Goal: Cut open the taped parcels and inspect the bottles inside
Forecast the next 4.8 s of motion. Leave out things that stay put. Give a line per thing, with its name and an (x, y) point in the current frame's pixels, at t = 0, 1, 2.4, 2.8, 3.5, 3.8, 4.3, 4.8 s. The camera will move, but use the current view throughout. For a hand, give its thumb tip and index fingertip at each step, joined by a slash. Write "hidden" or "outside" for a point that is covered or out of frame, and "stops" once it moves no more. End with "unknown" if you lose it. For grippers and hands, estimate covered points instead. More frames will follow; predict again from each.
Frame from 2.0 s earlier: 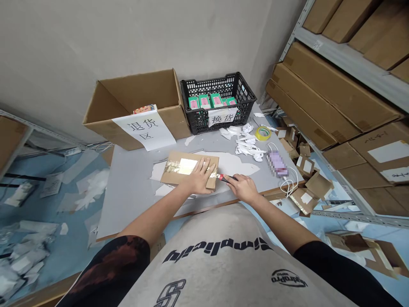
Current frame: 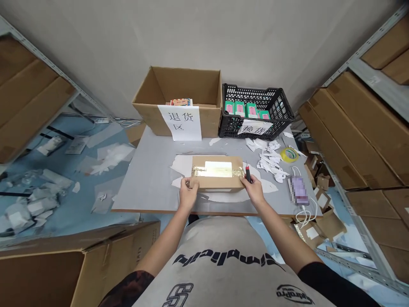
red and black utility knife: (248, 175) (249, 171) (255, 193) (253, 192) (252, 193) (251, 196) (255, 190) (225, 168)
left hand: (198, 181)/(193, 180) (219, 193)/(214, 187) (217, 186)/(238, 170) (216, 189)/(238, 170) (218, 189)/(239, 170) (218, 189)/(239, 170) (220, 180)/(224, 159) (199, 169)/(195, 167)
right hand: (242, 177)/(244, 179) (240, 172)/(242, 172) (252, 190)/(248, 192) (250, 185)/(245, 189) (246, 188)/(244, 192) (244, 191)/(241, 195) (253, 189)/(251, 191) (227, 171)/(226, 167)

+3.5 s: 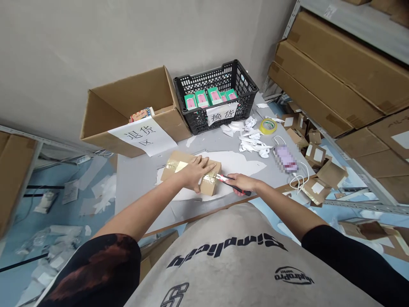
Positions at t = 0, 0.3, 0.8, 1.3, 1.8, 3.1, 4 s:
small taped cardboard parcel: (191, 172) (192, 173) (192, 174) (197, 178) stops
red and black utility knife: (233, 184) (233, 187) (236, 180) (199, 169) (184, 177) (189, 178) (209, 176)
left hand: (201, 192)/(215, 165) (201, 192)/(215, 165) (199, 183)/(196, 160) (175, 180)/(172, 178) (172, 187)/(174, 185) (180, 188)/(181, 181) (187, 187)/(188, 182)
right hand: (224, 183)/(226, 185) (224, 186)/(225, 189) (233, 180)/(233, 182) (201, 173)/(201, 168) (185, 180)/(190, 174) (191, 180)/(194, 174) (217, 178)/(216, 176)

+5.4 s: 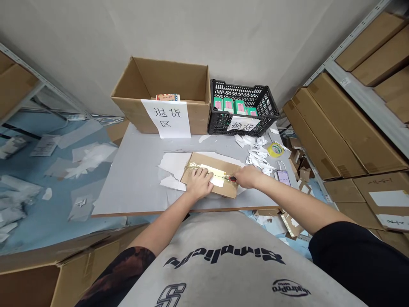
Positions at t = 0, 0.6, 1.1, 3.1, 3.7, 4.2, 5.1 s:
small taped cardboard parcel: (212, 175) (212, 175) (212, 174) (214, 171) (215, 172) (216, 166) (219, 176)
red and black utility knife: (233, 178) (242, 179) (248, 168) (237, 153) (249, 180) (248, 177) (252, 184)
left hand: (210, 183)/(213, 175) (210, 181)/(214, 174) (210, 179)/(214, 172) (210, 181)/(211, 176) (202, 166)/(196, 152) (199, 180)/(191, 169) (201, 190)/(198, 183)
right hand: (241, 181)/(238, 179) (245, 180)/(245, 179) (251, 171)/(251, 168) (235, 155)/(234, 155) (246, 177)/(246, 177) (241, 179)/(240, 176) (245, 182)/(245, 181)

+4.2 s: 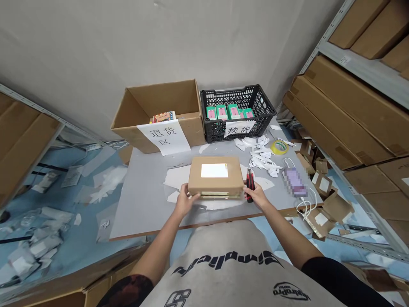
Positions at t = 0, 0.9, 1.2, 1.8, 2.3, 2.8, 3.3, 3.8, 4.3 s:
small taped cardboard parcel: (215, 177) (221, 186) (219, 182) (213, 182) stops
red and black utility knife: (250, 183) (256, 190) (251, 182) (254, 188) (255, 187) (254, 182) (255, 179) (253, 184) (255, 194)
left hand: (200, 194)/(192, 183) (205, 203)/(202, 195) (184, 190)/(183, 180) (226, 204)/(234, 173) (227, 203)/(235, 172) (228, 204)/(234, 172) (228, 202)/(231, 169) stops
right hand: (242, 187)/(243, 183) (248, 190)/(249, 187) (244, 184)/(246, 179) (253, 186)/(251, 185) (253, 186)/(248, 179) (252, 185)/(247, 179) (253, 181)/(246, 176) (254, 185)/(247, 179) (257, 196)/(250, 189)

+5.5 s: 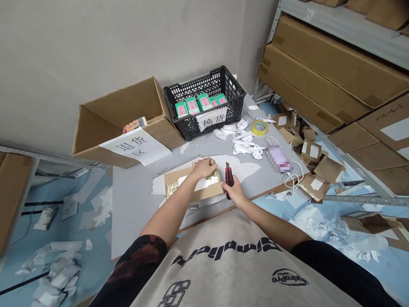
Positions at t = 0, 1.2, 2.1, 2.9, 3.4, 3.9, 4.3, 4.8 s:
red and black utility knife: (229, 179) (229, 172) (229, 178) (230, 184) (235, 184) (213, 165) (220, 177) (233, 164)
left hand: (215, 166)/(213, 167) (213, 163)/(210, 169) (213, 164)/(209, 170) (212, 165)/(210, 171) (185, 176)/(184, 170) (174, 198)/(167, 192) (186, 171)/(178, 162) (206, 184)/(201, 156)
right hand: (221, 182)/(227, 181) (229, 174)/(223, 171) (230, 179)/(223, 176) (225, 184)/(219, 181) (233, 184)/(229, 179) (206, 174)/(214, 166) (210, 182)/(216, 178) (224, 165)/(228, 164)

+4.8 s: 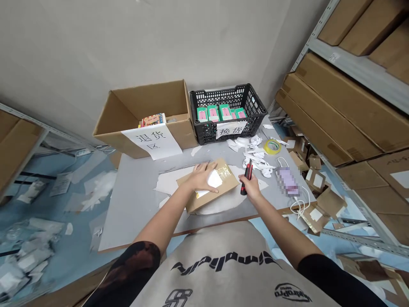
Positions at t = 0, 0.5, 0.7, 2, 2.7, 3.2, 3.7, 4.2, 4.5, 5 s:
red and black utility knife: (247, 177) (246, 176) (246, 176) (248, 181) (250, 182) (250, 183) (251, 193) (251, 193) (250, 191) (246, 188)
left hand: (217, 191)/(216, 163) (226, 213)/(232, 177) (226, 211)/(234, 177) stops
right hand: (237, 176)/(240, 176) (239, 177)/(241, 176) (238, 175)/(241, 174) (249, 184)/(244, 180) (251, 185)/(246, 182) (251, 187)/(245, 183) (252, 197)/(245, 193) (252, 198)/(246, 192) (251, 195)/(246, 187) (252, 191)/(247, 188)

